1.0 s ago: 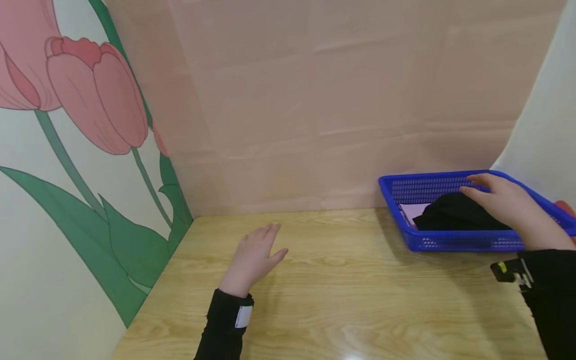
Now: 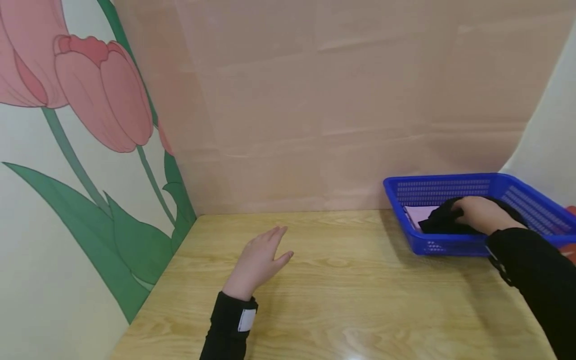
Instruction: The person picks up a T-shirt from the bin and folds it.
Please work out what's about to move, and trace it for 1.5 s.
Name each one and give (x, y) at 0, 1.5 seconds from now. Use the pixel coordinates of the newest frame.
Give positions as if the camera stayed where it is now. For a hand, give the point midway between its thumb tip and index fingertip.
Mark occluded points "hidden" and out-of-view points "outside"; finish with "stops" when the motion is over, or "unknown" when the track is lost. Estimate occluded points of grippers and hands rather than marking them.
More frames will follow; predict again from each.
black T-shirt: (455, 219) (470, 188)
right hand: (466, 220) (507, 161)

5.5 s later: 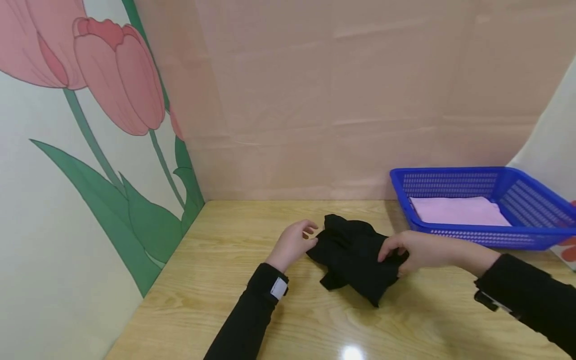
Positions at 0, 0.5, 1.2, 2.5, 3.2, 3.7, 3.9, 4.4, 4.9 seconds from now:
black T-shirt: (356, 256) (367, 265) (364, 270) (330, 233) (328, 239) (329, 248) (333, 252) stops
left hand: (333, 234) (343, 227) (350, 236) (279, 173) (274, 176) (276, 204) (272, 209) (272, 235) (278, 256)
right hand: (402, 268) (400, 241) (383, 246) (418, 190) (409, 194) (391, 212) (393, 212) (393, 222) (387, 224)

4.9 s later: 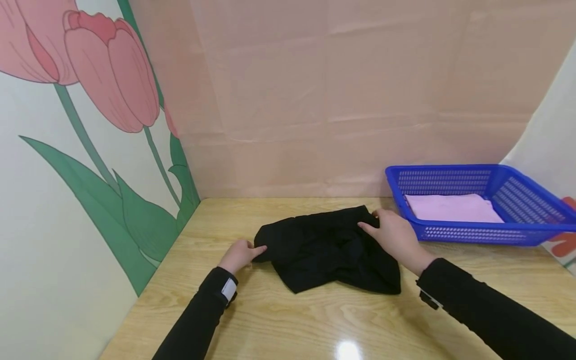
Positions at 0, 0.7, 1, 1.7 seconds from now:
black T-shirt: (328, 249) (320, 250) (315, 245) (303, 232)
left hand: (274, 254) (254, 221) (240, 202) (218, 164)
right hand: (382, 221) (398, 211) (397, 209) (403, 185)

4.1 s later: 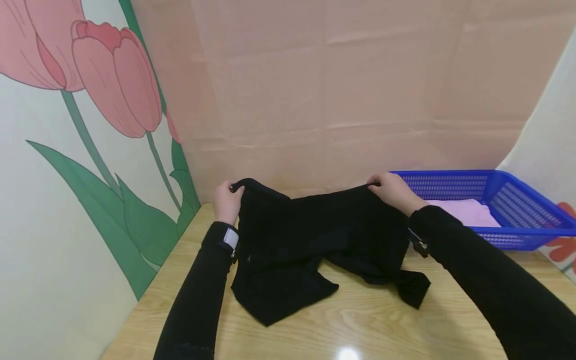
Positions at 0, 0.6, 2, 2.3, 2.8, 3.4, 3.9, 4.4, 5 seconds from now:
black T-shirt: (317, 238) (321, 250) (324, 246) (324, 245) (323, 245) (323, 245) (322, 246) (321, 251) (325, 262)
left hand: (256, 186) (275, 204) (282, 267) (275, 263) (245, 271) (251, 284) (250, 248) (242, 251) (259, 269)
right hand: (383, 186) (375, 202) (402, 269) (403, 268) (414, 278) (417, 286) (419, 268) (425, 269) (412, 281)

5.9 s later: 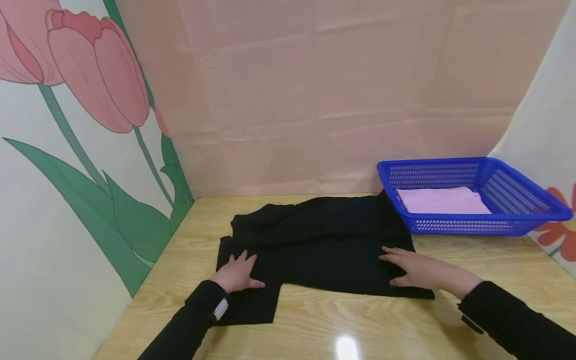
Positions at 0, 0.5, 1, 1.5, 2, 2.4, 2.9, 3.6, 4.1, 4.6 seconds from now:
black T-shirt: (319, 247) (318, 247) (318, 247) (317, 247) (317, 247) (320, 245) (325, 257) (329, 270) stops
left hand: (274, 271) (267, 282) (267, 319) (264, 314) (261, 290) (262, 282) (256, 292) (268, 262) (274, 260) (271, 266)
right hand: (398, 273) (405, 282) (409, 302) (417, 301) (417, 286) (426, 268) (450, 276) (423, 265) (416, 267) (397, 280)

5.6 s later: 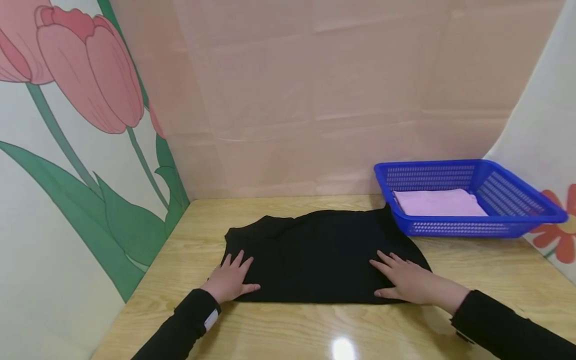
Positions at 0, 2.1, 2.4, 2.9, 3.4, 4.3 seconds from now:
left hand: (271, 272) (269, 219) (268, 204) (262, 196) (260, 240) (266, 289)

